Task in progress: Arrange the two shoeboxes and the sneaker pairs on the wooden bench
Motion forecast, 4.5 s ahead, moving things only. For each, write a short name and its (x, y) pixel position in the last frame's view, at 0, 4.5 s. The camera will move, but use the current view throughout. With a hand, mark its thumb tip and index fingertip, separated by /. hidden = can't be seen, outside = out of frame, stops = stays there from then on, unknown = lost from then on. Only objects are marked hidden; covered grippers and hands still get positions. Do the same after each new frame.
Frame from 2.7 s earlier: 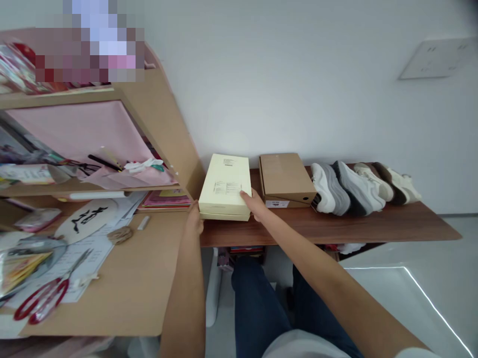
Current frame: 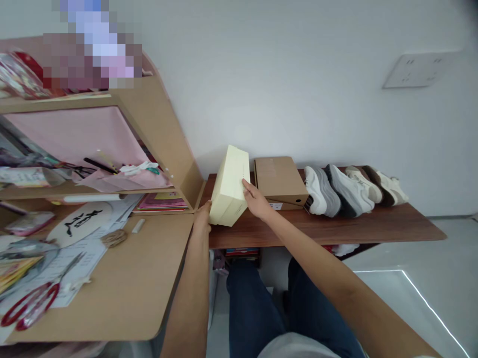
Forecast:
pale yellow shoebox: (230, 186) (219, 189)
left hand: (212, 200)/(213, 202) (264, 200)/(265, 199)
right hand: (242, 189)/(241, 179) (310, 178)/(305, 169)

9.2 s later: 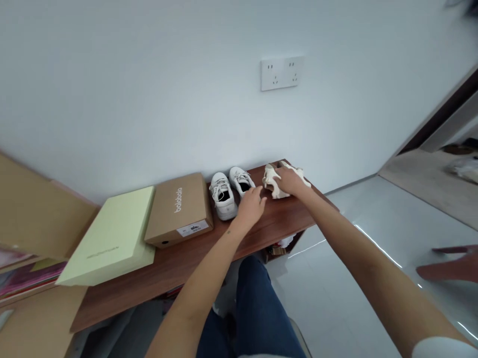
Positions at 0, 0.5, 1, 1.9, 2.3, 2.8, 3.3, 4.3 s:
cream sneaker with brown sole: (274, 182) (278, 180) (267, 174) (266, 174) (267, 176) (264, 175) (265, 175) (283, 187)
cream sneaker with brown sole: (297, 174) (295, 177) (287, 169) (282, 171) (282, 172) (281, 171) (282, 172) (301, 183)
left hand: (263, 200)/(262, 190) (283, 199)/(279, 193) (276, 191)/(276, 185) (275, 190)/(275, 183) (278, 197)/(279, 187) (275, 202)/(277, 191) (277, 191)/(266, 178) (265, 208)/(260, 200)
right hand: (274, 181)/(274, 176) (302, 193)/(301, 187) (293, 184)/(293, 175) (288, 184)/(285, 179) (286, 182)/(283, 176) (289, 168)/(287, 165) (285, 181)/(288, 170) (310, 184)/(318, 181)

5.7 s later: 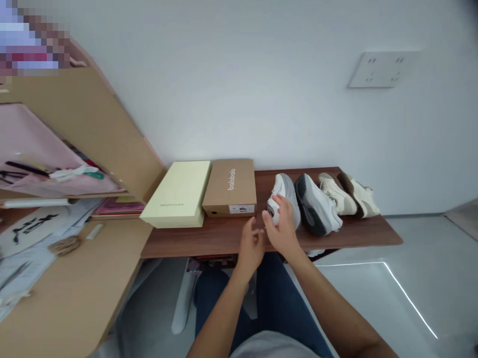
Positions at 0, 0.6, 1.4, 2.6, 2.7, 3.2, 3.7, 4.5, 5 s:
pale yellow shoebox: (178, 194) (178, 194) (178, 194) (171, 199) (162, 200) (174, 205) (169, 212) (178, 202) (176, 202)
brown cardboard shoebox: (230, 187) (229, 187) (233, 204) (246, 202) stops
left hand: (260, 229)/(252, 217) (210, 211)/(207, 201) (203, 227)/(198, 219) unknown
right hand: (266, 214)/(273, 197) (256, 206)/(255, 199) (262, 226)/(261, 216) (192, 220)/(192, 216) (186, 228)/(186, 226) (203, 218)/(180, 231) (199, 229)/(191, 233) (188, 216)/(202, 207) (190, 241)/(203, 224)

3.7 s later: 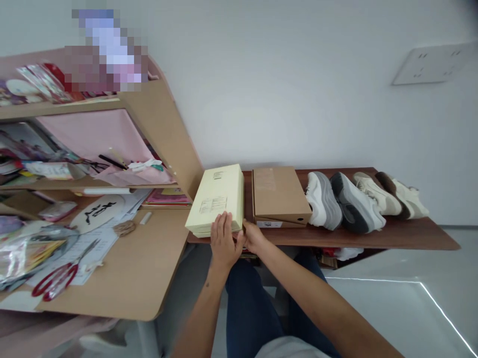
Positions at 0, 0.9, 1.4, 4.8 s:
pale yellow shoebox: (217, 200) (220, 193) (219, 193) (216, 188)
left hand: (241, 234)/(230, 215) (198, 205)/(201, 206) (197, 222)/(195, 216) (201, 195)/(190, 190)
right hand: (240, 218)/(233, 222) (231, 206)/(239, 200) (234, 228)/(241, 215) (230, 201)/(233, 193)

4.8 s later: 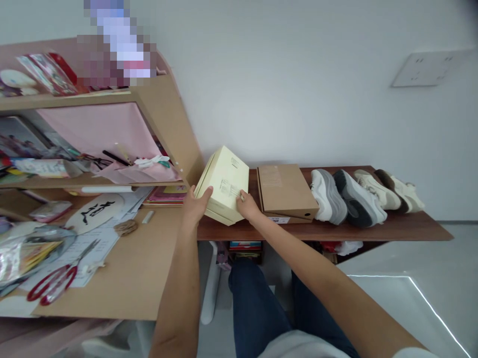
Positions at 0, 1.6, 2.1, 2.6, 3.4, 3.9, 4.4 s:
pale yellow shoebox: (223, 185) (235, 186) (224, 188) stops
right hand: (237, 198)/(239, 190) (247, 187)/(243, 182) (241, 200)/(244, 194) (244, 206)/(239, 201) (243, 193)/(240, 188) (297, 196)/(296, 188) (293, 192)/(297, 186)

